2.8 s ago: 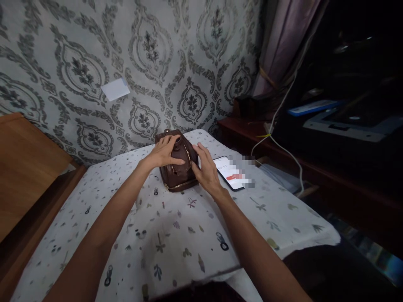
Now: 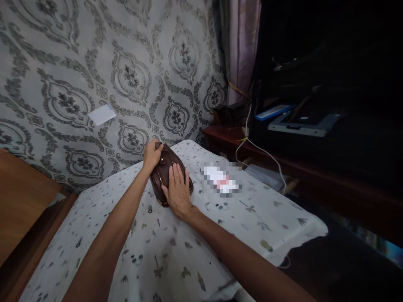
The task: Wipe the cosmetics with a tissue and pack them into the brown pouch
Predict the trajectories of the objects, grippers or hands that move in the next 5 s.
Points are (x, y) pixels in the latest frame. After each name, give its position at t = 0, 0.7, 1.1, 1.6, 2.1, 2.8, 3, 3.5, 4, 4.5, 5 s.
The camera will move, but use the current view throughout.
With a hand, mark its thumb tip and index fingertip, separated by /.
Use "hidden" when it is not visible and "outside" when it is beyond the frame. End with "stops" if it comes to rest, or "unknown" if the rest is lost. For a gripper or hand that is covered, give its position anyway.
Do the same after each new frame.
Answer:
right hand: (164, 184)/(168, 167) (165, 184)/(169, 166) (164, 184)/(169, 166) (164, 183)/(169, 166) (166, 183)/(170, 166) (165, 184)/(170, 166) (164, 184)/(170, 166) (166, 183)/(165, 167) (168, 185)/(159, 174) stops

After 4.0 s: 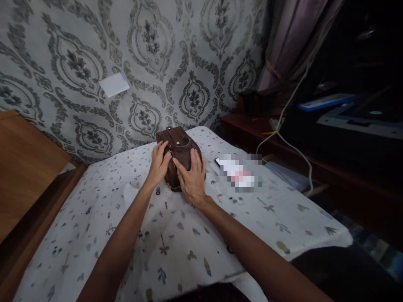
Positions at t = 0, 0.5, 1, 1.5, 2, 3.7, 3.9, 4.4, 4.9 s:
left hand: (168, 151)/(169, 142) (170, 147)/(171, 144) (168, 143)/(170, 143) (169, 144)/(171, 144) (169, 143)/(170, 142) (183, 136)/(183, 134) (188, 141)/(185, 136) (188, 154)/(187, 137) (188, 154)/(188, 137)
right hand: (181, 170)/(173, 158) (180, 170)/(172, 159) (179, 170)/(172, 158) (179, 169)/(172, 158) (179, 169)/(172, 157) (186, 169)/(188, 156) (188, 169)/(187, 156) (197, 158)/(198, 152) (199, 158)/(197, 151)

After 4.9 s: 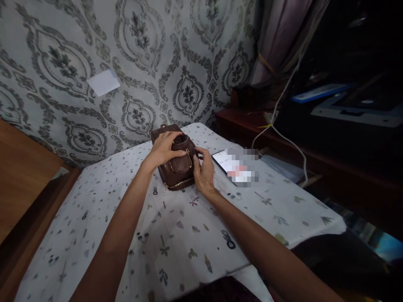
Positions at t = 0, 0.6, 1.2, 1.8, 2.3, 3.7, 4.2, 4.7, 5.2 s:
left hand: (185, 152)/(184, 135) (187, 163)/(184, 135) (184, 162)/(183, 135) stops
right hand: (196, 155)/(193, 149) (192, 157)/(194, 149) (191, 159)/(194, 149) (192, 161)/(194, 147) (175, 167)/(190, 146) (178, 167)/(180, 152) (184, 165)/(181, 151) (183, 164)/(187, 150) (183, 165)/(190, 148)

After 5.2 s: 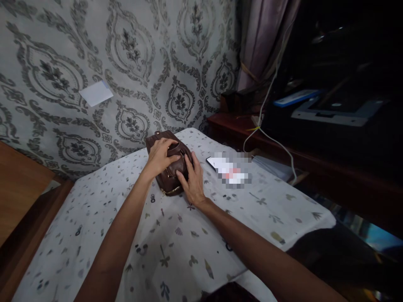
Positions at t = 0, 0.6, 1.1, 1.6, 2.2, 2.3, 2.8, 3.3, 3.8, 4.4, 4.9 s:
right hand: (178, 171)/(184, 154) (180, 173)/(178, 161) stops

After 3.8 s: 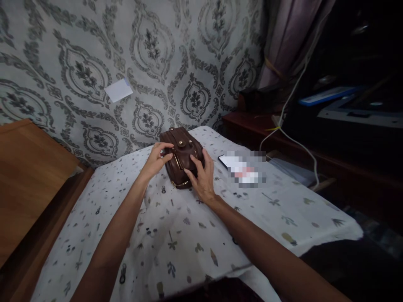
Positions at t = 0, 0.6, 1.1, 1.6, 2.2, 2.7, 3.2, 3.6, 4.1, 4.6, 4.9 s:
left hand: (171, 154)/(174, 146) (173, 144)/(174, 149) (173, 149)/(175, 152) (178, 152)/(180, 149) (187, 138)/(186, 140) (189, 140)/(188, 142) (192, 145)/(191, 147) (191, 144)/(191, 146) (177, 149)/(175, 152) (176, 152)/(174, 156) (177, 158)/(177, 161)

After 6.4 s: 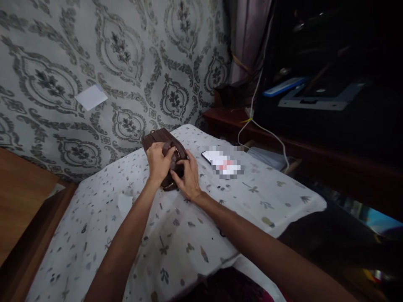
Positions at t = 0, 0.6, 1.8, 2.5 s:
left hand: (172, 147)/(171, 148) (175, 150)/(174, 152) (160, 161)/(156, 165) (159, 164)/(160, 167)

